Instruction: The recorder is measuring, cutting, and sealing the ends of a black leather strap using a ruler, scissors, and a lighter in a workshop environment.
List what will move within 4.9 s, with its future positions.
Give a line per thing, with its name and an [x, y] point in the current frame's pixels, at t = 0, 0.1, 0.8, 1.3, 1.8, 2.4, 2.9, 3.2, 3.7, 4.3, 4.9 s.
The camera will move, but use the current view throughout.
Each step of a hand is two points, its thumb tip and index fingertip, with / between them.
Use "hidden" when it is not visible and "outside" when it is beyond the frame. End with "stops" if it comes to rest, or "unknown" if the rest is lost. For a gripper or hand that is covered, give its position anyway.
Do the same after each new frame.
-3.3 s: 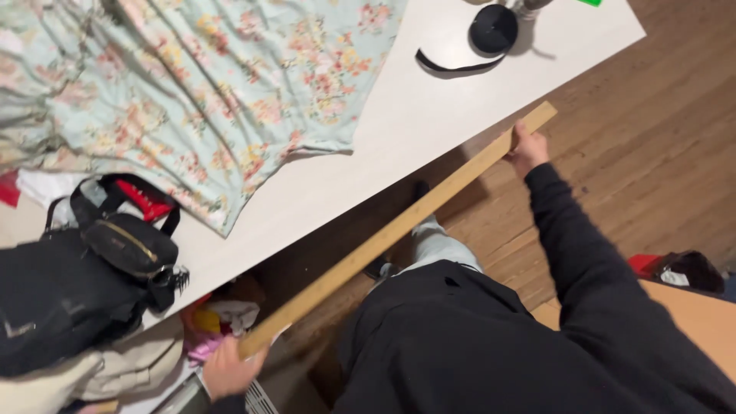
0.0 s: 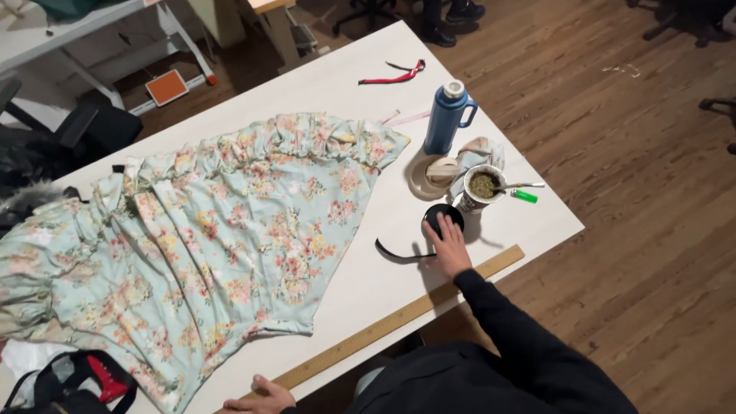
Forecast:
roll of black strap: [442, 222] [440, 224] [428, 237] [433, 238] [430, 243] [393, 318] outside outside outside outside [348, 398]
right hand: [424, 264]/[429, 224] [424, 260]/[432, 217] [428, 257]/[432, 217] [426, 261]/[437, 212] [423, 260]/[438, 224] [391, 318]/[382, 300] outside/[324, 403] outside outside outside [457, 349]/[462, 333]

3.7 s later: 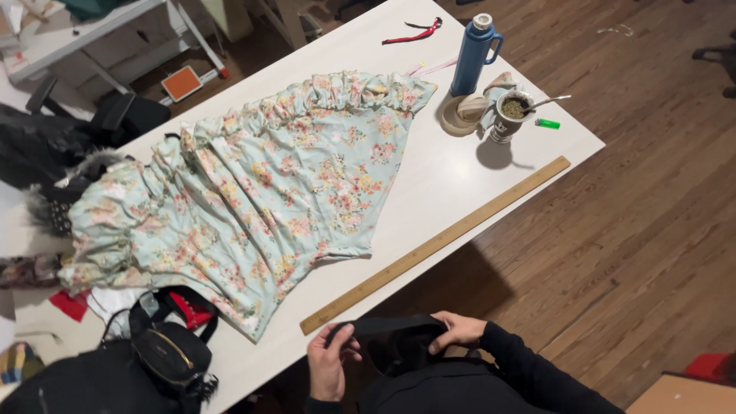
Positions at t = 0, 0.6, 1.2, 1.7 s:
roll of black strap: [405, 337] [457, 317] [438, 262] [445, 264]
left hand: [348, 329]/[348, 327] [336, 366]/[341, 364] [321, 329]/[321, 331] [316, 344]/[318, 352]
right hand: [435, 350]/[423, 326] [520, 311]/[512, 292] [513, 236]/[516, 223] [523, 232]/[515, 215]

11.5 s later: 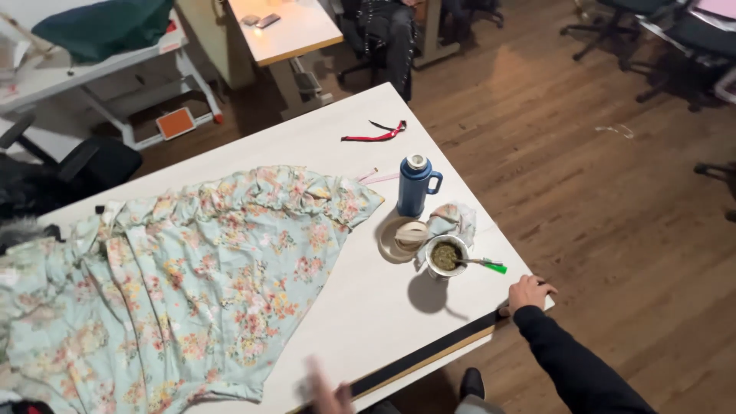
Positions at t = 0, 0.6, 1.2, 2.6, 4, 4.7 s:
roll of black strap: [408, 361] [395, 359] [401, 353] [406, 347] [383, 363] [390, 356]
right hand: [503, 309]/[518, 288] [482, 310]/[501, 283] [488, 296]/[504, 281] [488, 298]/[503, 278] [495, 303]/[513, 281] [491, 302]/[504, 278]

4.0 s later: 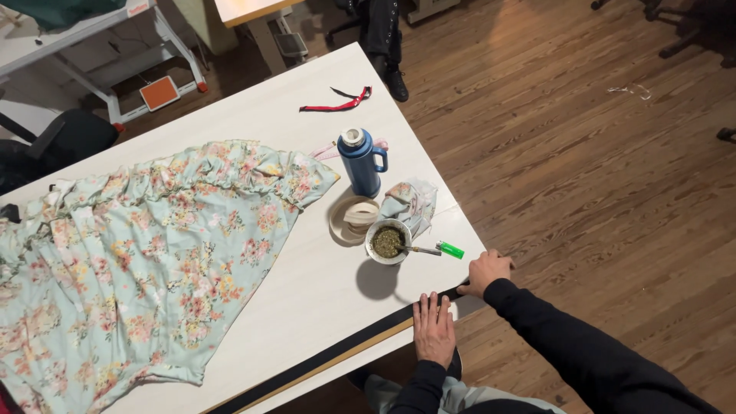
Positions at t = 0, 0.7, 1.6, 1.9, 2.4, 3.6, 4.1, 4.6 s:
roll of black strap: [339, 348] [348, 342] [361, 338] [353, 338] [348, 335] [317, 354] [320, 349] [323, 347]
left hand: [449, 317]/[444, 298] [447, 325]/[445, 296] [449, 318]/[443, 296] [450, 314]/[443, 293] [444, 311]/[439, 291] [447, 299]/[442, 285] [443, 292]/[442, 286] [445, 292]/[439, 283]
right hand: [460, 294]/[482, 272] [457, 293]/[474, 269] [456, 295]/[477, 267] [452, 293]/[477, 263] [465, 283]/[490, 267] [468, 268]/[489, 246] stops

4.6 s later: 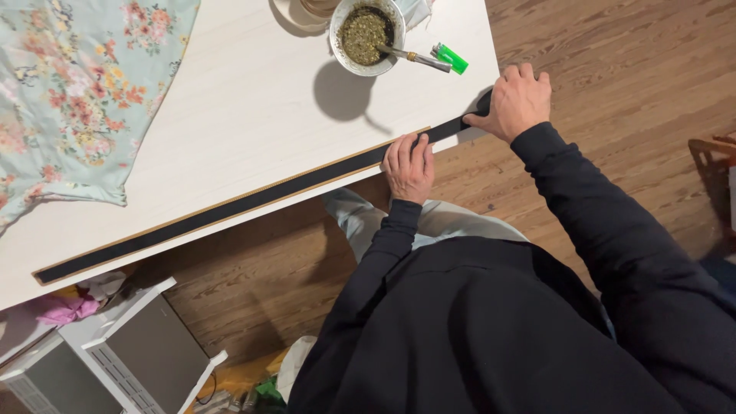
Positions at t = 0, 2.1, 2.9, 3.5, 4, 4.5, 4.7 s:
roll of black strap: [270, 194] [238, 200] [235, 205] [231, 212] [221, 219] [232, 210] [225, 216]
left hand: [428, 148]/[424, 137] [44, 295]/[45, 282] [38, 276]/[37, 279] [317, 167]/[313, 165] [404, 150]/[400, 150] [404, 147]/[402, 145] [391, 160]/[392, 147]
right hand: [469, 120]/[504, 92] [430, 113]/[452, 92] [441, 129]/[485, 103] [434, 134]/[473, 110] [433, 139]/[467, 109] [432, 136]/[471, 114] [431, 152]/[480, 134]

